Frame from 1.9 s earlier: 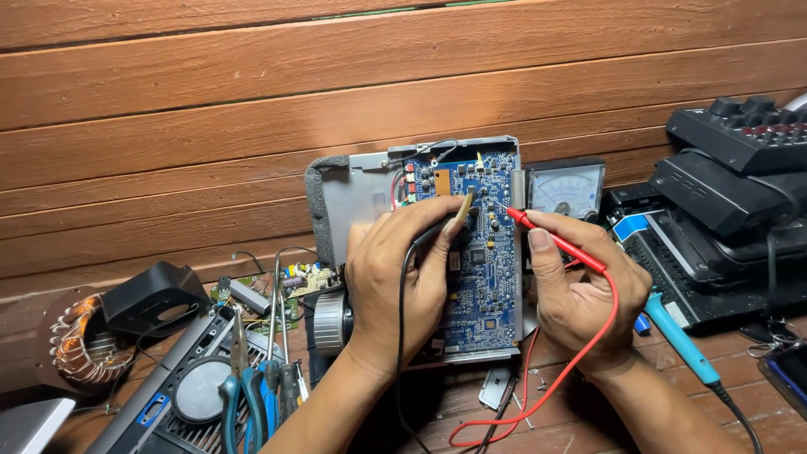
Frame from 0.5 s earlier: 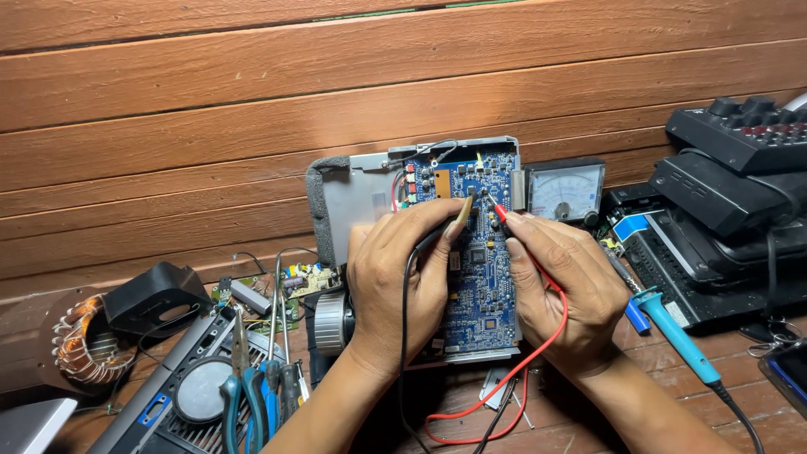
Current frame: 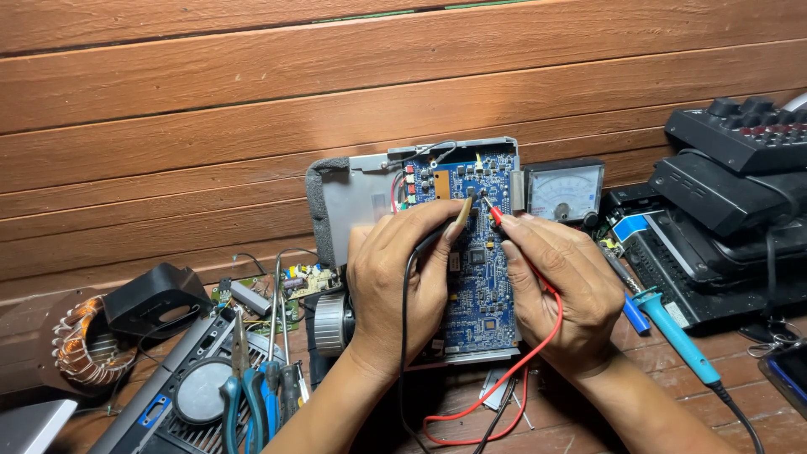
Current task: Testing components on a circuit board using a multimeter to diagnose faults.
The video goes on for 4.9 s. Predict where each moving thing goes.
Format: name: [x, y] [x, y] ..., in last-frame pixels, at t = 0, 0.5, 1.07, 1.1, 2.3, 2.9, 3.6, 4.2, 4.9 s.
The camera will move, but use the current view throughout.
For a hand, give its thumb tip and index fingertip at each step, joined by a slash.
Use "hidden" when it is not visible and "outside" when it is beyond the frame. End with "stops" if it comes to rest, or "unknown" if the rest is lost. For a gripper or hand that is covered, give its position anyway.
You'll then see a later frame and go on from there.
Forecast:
red multimeter probe: [516, 242] [516, 246] [516, 246] [516, 246] [547, 258] [550, 267] [556, 269] [556, 270] [550, 264]
black multimeter probe: [436, 232] [435, 233] [435, 233] [435, 233] [437, 236] [435, 242] [439, 246] stops
left hand: [458, 223]/[465, 210] [457, 223]/[467, 209] [457, 224]/[467, 210] [457, 224]/[467, 210] [459, 225]/[466, 210] [462, 229]/[469, 216] [463, 236]/[468, 228] [472, 238]/[479, 230] [466, 236]/[475, 223]
right hand: [513, 242]/[504, 223] [512, 245]/[504, 226] [510, 245]/[504, 226] [510, 244]/[504, 226] [535, 250]/[532, 226] stops

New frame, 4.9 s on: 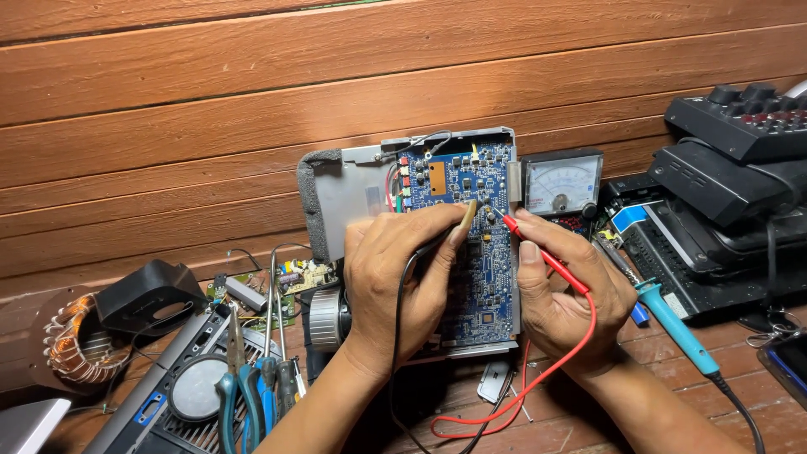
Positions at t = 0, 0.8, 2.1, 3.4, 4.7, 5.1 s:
red multimeter probe: [546, 256] [542, 254] [538, 249] [569, 308] [536, 320] [532, 321]
black multimeter probe: [438, 240] [436, 236] [433, 238] [402, 315] [441, 327] [445, 324]
left hand: [461, 229]/[469, 215] [459, 227]/[466, 216] [459, 227]/[467, 217] [414, 305]/[421, 290] [442, 335]/[455, 318] [443, 335]/[457, 320]
right hand: [532, 247]/[524, 222] [529, 243]/[521, 221] [525, 240]/[516, 222] [547, 302]/[540, 272] [531, 324]/[522, 301] [525, 326]/[516, 299]

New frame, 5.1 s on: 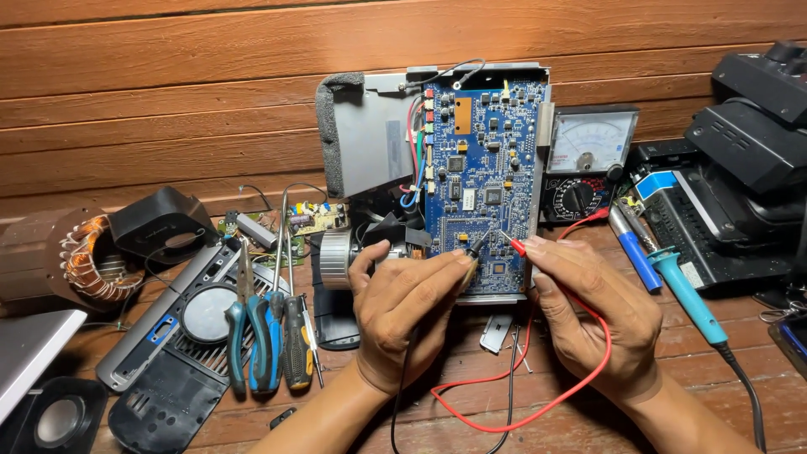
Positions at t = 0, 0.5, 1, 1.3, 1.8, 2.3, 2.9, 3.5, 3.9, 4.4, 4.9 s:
red multimeter probe: [547, 272] [538, 274] [535, 275] [535, 275] [534, 275] [535, 274] [534, 274] [539, 273] [531, 278] [526, 277] [522, 274]
right hand: [539, 278]/[533, 250] [532, 277]/[523, 259] [527, 278]/[518, 258] [527, 277]/[518, 257] [528, 278]/[516, 259] [525, 277]/[516, 257] [527, 276]/[517, 256] [533, 278]/[523, 256] [525, 280]/[513, 261] stops

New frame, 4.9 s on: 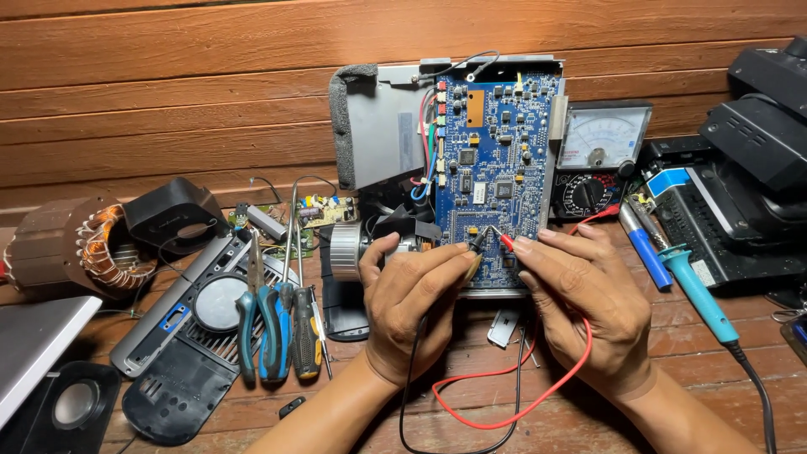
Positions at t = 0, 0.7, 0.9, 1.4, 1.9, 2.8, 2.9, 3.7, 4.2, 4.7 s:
red multimeter probe: [532, 269] [533, 269] [533, 269] [535, 271] [532, 271] [532, 272] [532, 272] [526, 273] [508, 277] [504, 274]
black multimeter probe: [458, 262] [458, 263] [458, 263] [458, 264] [458, 265] [458, 265] [458, 265] [431, 274] stops
left hand: [458, 272]/[472, 258] [457, 274]/[473, 259] [457, 272]/[472, 260] [458, 273]/[471, 261] [460, 273]/[472, 261] [460, 272]/[474, 262] [459, 273]/[472, 262] [435, 270]/[437, 265] [440, 268]/[444, 263] [442, 270]/[448, 263]
right hand: [529, 273]/[519, 252] [529, 272]/[518, 252] [528, 274]/[519, 252] [530, 271]/[521, 253] [529, 274]/[519, 254] [529, 273]/[518, 253] [529, 274]/[519, 254] [521, 274]/[508, 257] [507, 286]/[492, 260] [509, 285]/[488, 257]

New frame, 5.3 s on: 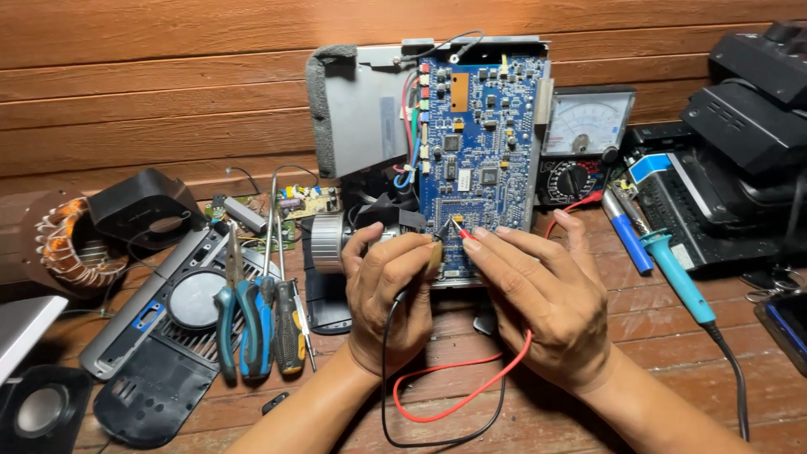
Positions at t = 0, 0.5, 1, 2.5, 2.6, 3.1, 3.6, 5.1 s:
red multimeter probe: [485, 265] [489, 265] [523, 272] [538, 278] [538, 278] [538, 282] [541, 284] [562, 271]
black multimeter probe: [425, 262] [421, 259] [425, 268] [441, 282] [435, 283] [417, 280] [429, 283] [460, 267]
left hand: [423, 261]/[431, 255] [422, 259]/[428, 255] [431, 262]/[432, 260] [453, 271]/[456, 269] [449, 272]/[453, 268] [425, 271]/[429, 268] [439, 272]/[441, 270] [471, 268]/[474, 261]
right hand: [490, 276]/[470, 245] [493, 275]/[473, 244] [509, 270]/[502, 253] [515, 269]/[512, 259] [516, 269]/[513, 259] [516, 271]/[510, 263] [518, 274]/[512, 267] [538, 255]/[535, 250]

